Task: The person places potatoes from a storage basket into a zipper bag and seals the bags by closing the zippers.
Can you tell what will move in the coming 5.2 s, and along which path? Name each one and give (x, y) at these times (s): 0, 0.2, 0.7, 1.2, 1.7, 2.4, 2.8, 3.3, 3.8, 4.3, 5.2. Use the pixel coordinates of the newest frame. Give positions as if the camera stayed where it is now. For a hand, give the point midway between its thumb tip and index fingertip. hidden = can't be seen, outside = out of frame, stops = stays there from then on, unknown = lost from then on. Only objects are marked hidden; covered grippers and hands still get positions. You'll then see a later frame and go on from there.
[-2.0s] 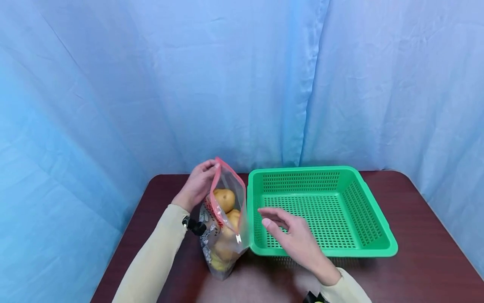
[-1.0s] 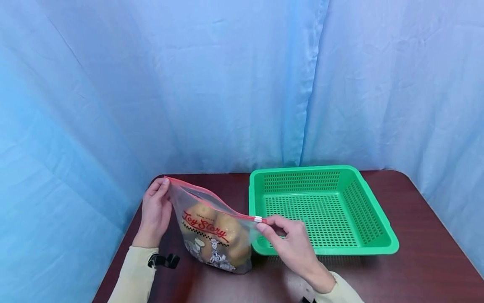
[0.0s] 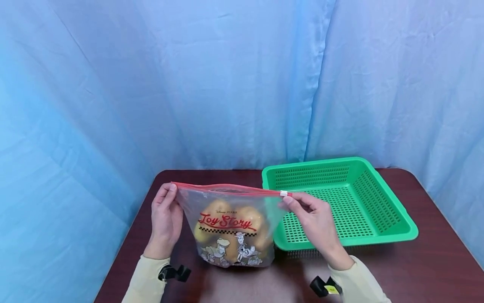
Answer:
clear Toy Story zipper bag of potatoes: (231, 226) (231, 224) (232, 226) (232, 227) (235, 235) (239, 238) (239, 239) (238, 237) (235, 233) stops
left hand: (181, 185) (179, 190) (186, 184) (203, 176) (270, 197) (276, 202) (273, 204) (261, 202) (250, 192) (250, 195) (238, 193)
right hand: (286, 198) (284, 195) (283, 195) (282, 198) (282, 197) (279, 201) (280, 203) (277, 201) (263, 191) (269, 195) (272, 197)

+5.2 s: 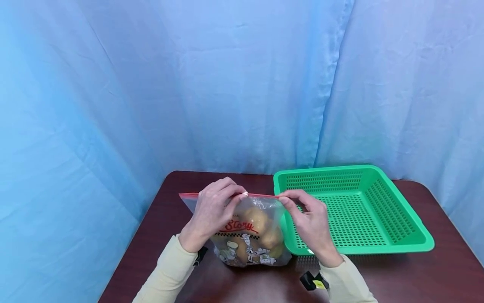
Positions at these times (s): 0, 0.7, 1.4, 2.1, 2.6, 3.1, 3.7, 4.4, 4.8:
left hand: (251, 194) (252, 198) (248, 194) (249, 197) (242, 197) (239, 197) (232, 195) (226, 193) (223, 194)

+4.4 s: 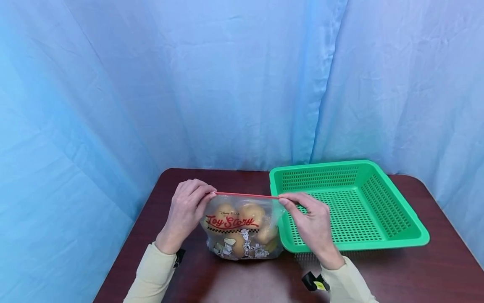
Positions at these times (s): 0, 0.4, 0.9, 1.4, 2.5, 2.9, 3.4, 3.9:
left hand: (221, 191) (219, 192) (215, 193) (211, 192) (199, 193) (191, 193) (194, 195) (217, 201)

